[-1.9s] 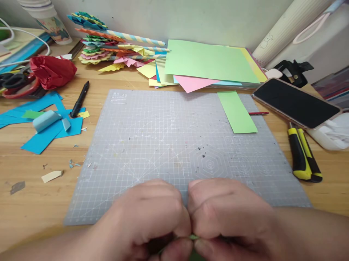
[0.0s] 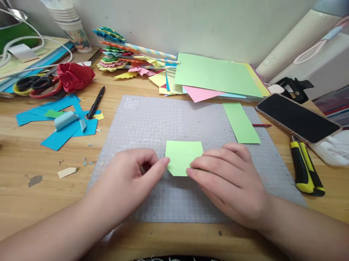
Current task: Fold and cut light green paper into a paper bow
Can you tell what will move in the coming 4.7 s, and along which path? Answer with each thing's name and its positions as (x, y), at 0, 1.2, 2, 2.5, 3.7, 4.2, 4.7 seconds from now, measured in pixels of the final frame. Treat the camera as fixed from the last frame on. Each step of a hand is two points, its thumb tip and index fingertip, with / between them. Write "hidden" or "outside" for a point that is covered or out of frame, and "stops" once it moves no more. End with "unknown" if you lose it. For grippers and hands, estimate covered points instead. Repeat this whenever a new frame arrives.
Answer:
left hand: (170, 160)/(162, 178) (172, 183)/(170, 184) (170, 179)/(165, 186) (171, 175)/(170, 182) (170, 174)/(169, 179) (175, 171)/(171, 178) (173, 167)/(168, 172)
right hand: (199, 175)/(189, 178) (189, 184)/(184, 187) (182, 185)/(177, 184) (179, 177)/(178, 182) (193, 175)/(194, 183) (191, 173)/(195, 182) (190, 172)/(193, 182)

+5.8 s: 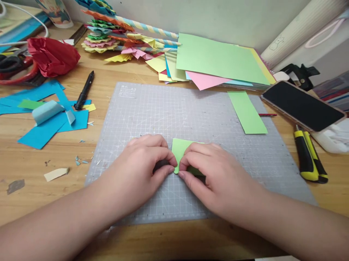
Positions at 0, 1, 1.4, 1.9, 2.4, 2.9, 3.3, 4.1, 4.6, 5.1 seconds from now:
small folded light green paper: (185, 155) (183, 156) (183, 157) (188, 157) (188, 155) (189, 156) (190, 155) (189, 156) (199, 163) (191, 172)
left hand: (169, 165)/(175, 170) (169, 166)/(175, 169) (176, 168)/(175, 170) (177, 166)/(175, 169) (180, 168)/(193, 176) (179, 168)/(186, 176) (178, 168)/(186, 176) (179, 176)/(189, 175) (178, 169)/(197, 174) (178, 170)/(183, 172)
right hand: (183, 169)/(184, 176) (184, 168)/(183, 169) (190, 164)/(186, 167) (201, 169)/(206, 178) (202, 165)/(210, 174) (209, 183)/(197, 168) (205, 193)/(191, 171) (221, 183)/(209, 169) (215, 177)/(220, 183) (195, 172)/(194, 171)

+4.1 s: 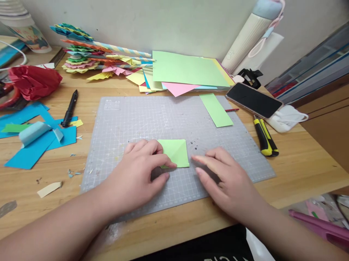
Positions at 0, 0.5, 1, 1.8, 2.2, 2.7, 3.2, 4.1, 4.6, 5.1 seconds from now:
small folded light green paper: (173, 153) (178, 155) (169, 161) (171, 175) (171, 176) (174, 185) (178, 185) (177, 189) (157, 144) (157, 152)
left hand: (166, 171)/(175, 169) (162, 164)/(177, 164) (160, 163)/(163, 163) (163, 175)/(172, 181) (162, 173)/(166, 181) (167, 178)/(170, 190) (172, 176)/(171, 186) (168, 175)/(164, 183) (151, 158)/(156, 164) (162, 165)/(158, 173)
right hand: (199, 169)/(190, 161) (191, 164)/(194, 168) (172, 161)/(171, 160) (177, 174)/(176, 189) (181, 172)/(182, 179) (179, 181)/(196, 193) (182, 192)/(213, 178) (179, 175)/(190, 185) (189, 149)/(185, 142) (173, 163)/(174, 168)

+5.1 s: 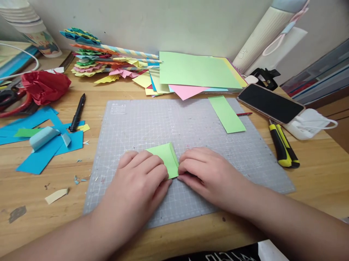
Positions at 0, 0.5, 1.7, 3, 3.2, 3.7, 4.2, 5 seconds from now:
left hand: (168, 175)/(164, 183) (169, 175)/(170, 179) (171, 172)/(171, 181) (168, 170)/(168, 174) (165, 171)/(160, 177) (158, 172)/(153, 180) (158, 171)/(147, 180) (158, 171)/(146, 179)
right hand: (181, 173)/(181, 177) (180, 172)/(180, 177) (191, 179)/(175, 180) (193, 184)/(175, 181) (193, 184)/(175, 181) (192, 183)/(172, 178) (194, 183)/(172, 177) (192, 190)/(170, 182)

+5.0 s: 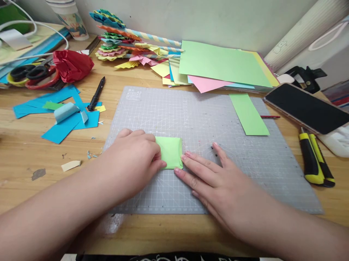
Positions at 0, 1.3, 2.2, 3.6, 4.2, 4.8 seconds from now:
small folded light green paper: (167, 152) (168, 154) (166, 154) (178, 144) stops
left hand: (164, 160)/(151, 166) (157, 161)/(146, 162) (157, 165)/(151, 165) (160, 152)/(168, 157) (168, 156)/(165, 160) (170, 152)/(164, 158)
right hand: (198, 185)/(175, 172) (182, 183)/(163, 171) (188, 174)/(172, 162) (187, 164)/(187, 163) (182, 156)/(183, 160) (182, 154)/(185, 160)

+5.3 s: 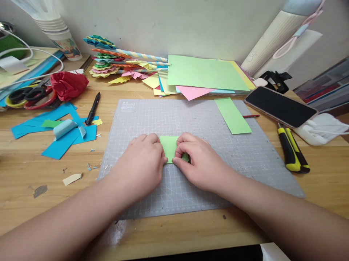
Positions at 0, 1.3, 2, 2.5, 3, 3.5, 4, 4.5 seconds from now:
left hand: (165, 156)/(160, 161) (158, 150)/(171, 147) (158, 162)/(168, 159) (160, 163)/(168, 159) (160, 162)/(168, 160) (162, 161)/(165, 163) (170, 163)/(167, 157) (166, 163)/(169, 154)
right hand: (177, 157)/(179, 162) (176, 159)/(178, 162) (172, 163)/(175, 169) (174, 161)/(176, 170) (172, 160)/(177, 169) (178, 159)/(177, 168) (177, 160)/(175, 167) (197, 167)/(187, 161)

